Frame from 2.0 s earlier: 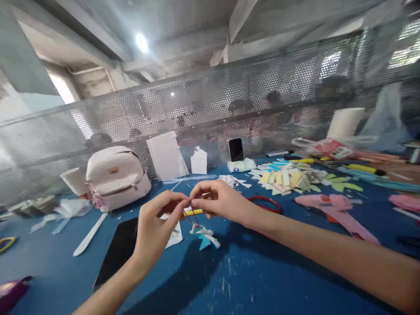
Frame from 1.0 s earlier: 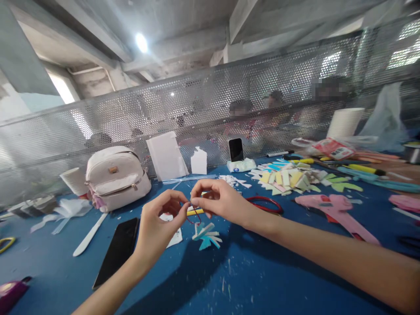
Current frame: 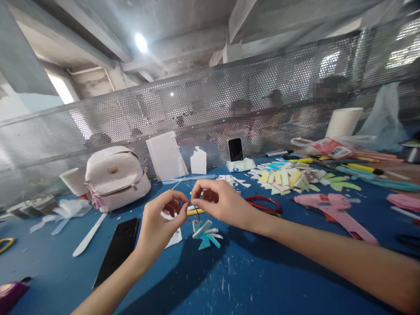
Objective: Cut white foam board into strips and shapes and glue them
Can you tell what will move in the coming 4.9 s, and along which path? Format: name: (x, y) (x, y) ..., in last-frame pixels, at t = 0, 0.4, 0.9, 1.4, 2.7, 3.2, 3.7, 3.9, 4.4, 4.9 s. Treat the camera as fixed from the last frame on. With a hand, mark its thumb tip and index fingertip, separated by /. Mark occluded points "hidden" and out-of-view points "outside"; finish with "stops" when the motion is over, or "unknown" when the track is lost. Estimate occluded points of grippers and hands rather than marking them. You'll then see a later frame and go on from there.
blue and white foam strips on a red loop: (206, 234) (208, 230) (201, 229) (199, 229) (203, 233) (203, 233) (203, 233) (203, 232) (203, 230) (206, 236)
left hand: (186, 204)/(187, 206) (193, 205)/(190, 208) (189, 202)/(189, 204) (189, 202)/(188, 205) (197, 202)/(193, 206) (199, 205)/(194, 208) (197, 203)/(194, 208) (197, 202)/(193, 207) (197, 203)/(192, 207) (199, 202)/(196, 202)

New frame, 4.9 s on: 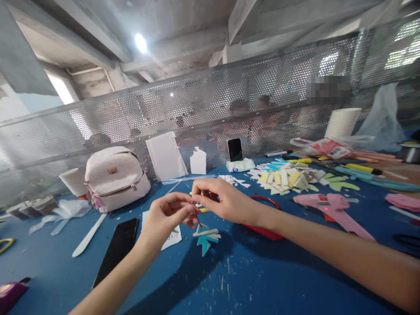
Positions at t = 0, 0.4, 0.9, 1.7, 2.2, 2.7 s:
blue and white foam strips on a red loop: (205, 236) (206, 236) (208, 248) (204, 257) (204, 260) (205, 262)
left hand: (198, 203)/(196, 202) (197, 202)/(193, 208) (201, 203)/(197, 217) (197, 205)/(196, 220) (195, 207)/(196, 224) (195, 211)/(195, 226)

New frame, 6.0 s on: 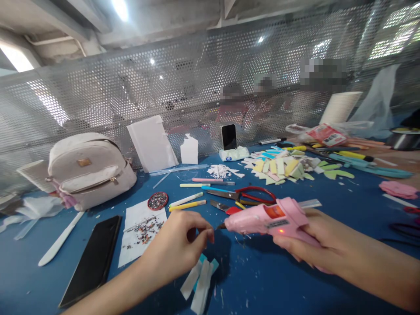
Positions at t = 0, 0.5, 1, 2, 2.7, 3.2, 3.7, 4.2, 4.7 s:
blue and white foam strips on a red loop: (201, 278) (201, 278) (205, 280) (209, 282) (210, 280) (210, 281) (210, 281) stops
pink hot glue gun: (279, 222) (279, 224) (281, 220) hidden (285, 215) (283, 216) (284, 215) (286, 216) (286, 221)
left hand: (206, 232)/(212, 249) (206, 231)/(211, 248) (211, 229)/(212, 249) (212, 228)/(213, 247) (218, 230)/(216, 248) (222, 228)/(217, 247) (222, 232)/(220, 252) (210, 236)/(216, 252) (209, 232)/(214, 251)
right hand: (270, 240)/(288, 249) (272, 239)/(293, 260) (272, 236)/(293, 251) unknown

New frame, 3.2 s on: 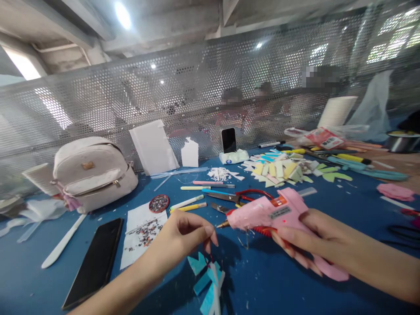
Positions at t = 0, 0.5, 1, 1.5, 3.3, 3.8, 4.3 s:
blue and white foam strips on a red loop: (210, 280) (211, 280) (212, 284) (212, 283) (219, 294) stops
pink hot glue gun: (281, 217) (281, 216) (283, 217) (283, 222) (297, 219) (293, 220) (290, 221)
left hand: (222, 228)/(217, 248) (222, 232)/(220, 253) (210, 237)/(216, 253) (209, 233)/(214, 252) (228, 240)/(226, 261) (223, 242)/(226, 264) (220, 236)/(221, 258)
right hand: (273, 228)/(281, 251) (275, 226)/(282, 250) (276, 230)/(284, 249) (275, 239)/(285, 251) (289, 237)/(288, 250) unknown

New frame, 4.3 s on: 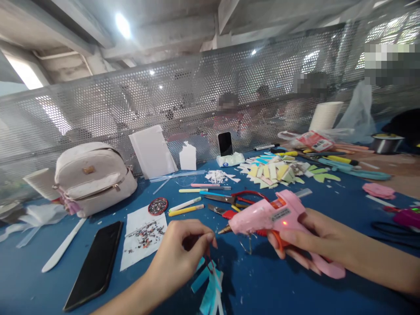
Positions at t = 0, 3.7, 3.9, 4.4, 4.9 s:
blue and white foam strips on a red loop: (211, 285) (196, 265) (193, 272) (192, 267) (191, 266)
pink hot glue gun: (280, 219) (306, 197) stops
left hand: (214, 234)/(215, 254) (181, 233)/(186, 248) (182, 235)/(186, 253) (182, 241)/(186, 259) (182, 241)/(187, 259)
right hand: (275, 230)/(277, 249) outside (186, 246)/(183, 245) (186, 239)/(184, 227) (188, 236)/(184, 227)

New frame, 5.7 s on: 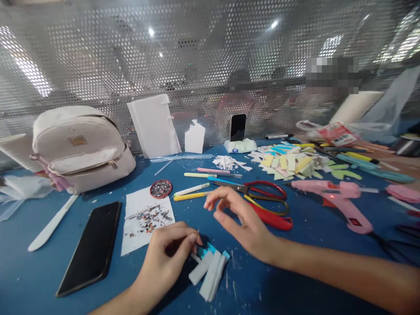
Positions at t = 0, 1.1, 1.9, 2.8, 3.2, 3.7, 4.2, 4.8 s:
blue and white foam strips on a red loop: (210, 270) (214, 300) (221, 312) (221, 311) (221, 310) (219, 308) (220, 310) (222, 313)
scissors with red and yellow handles: (250, 190) (266, 177) (256, 272) (260, 268) (255, 266) (262, 267) (258, 270) (254, 267)
left hand: (198, 232)/(202, 250) (188, 248)/(180, 260) (191, 281)/(180, 294) (189, 274)/(177, 293) (191, 277)/(180, 296) (189, 272)/(174, 287) (187, 271)/(177, 281) (191, 277)/(180, 282)
right hand: (216, 206)/(210, 203) (258, 200)/(274, 194) outside/(280, 282) outside/(286, 282) (250, 312)/(282, 282) (257, 309)/(292, 288) (253, 314)/(284, 286) (249, 309)/(278, 280)

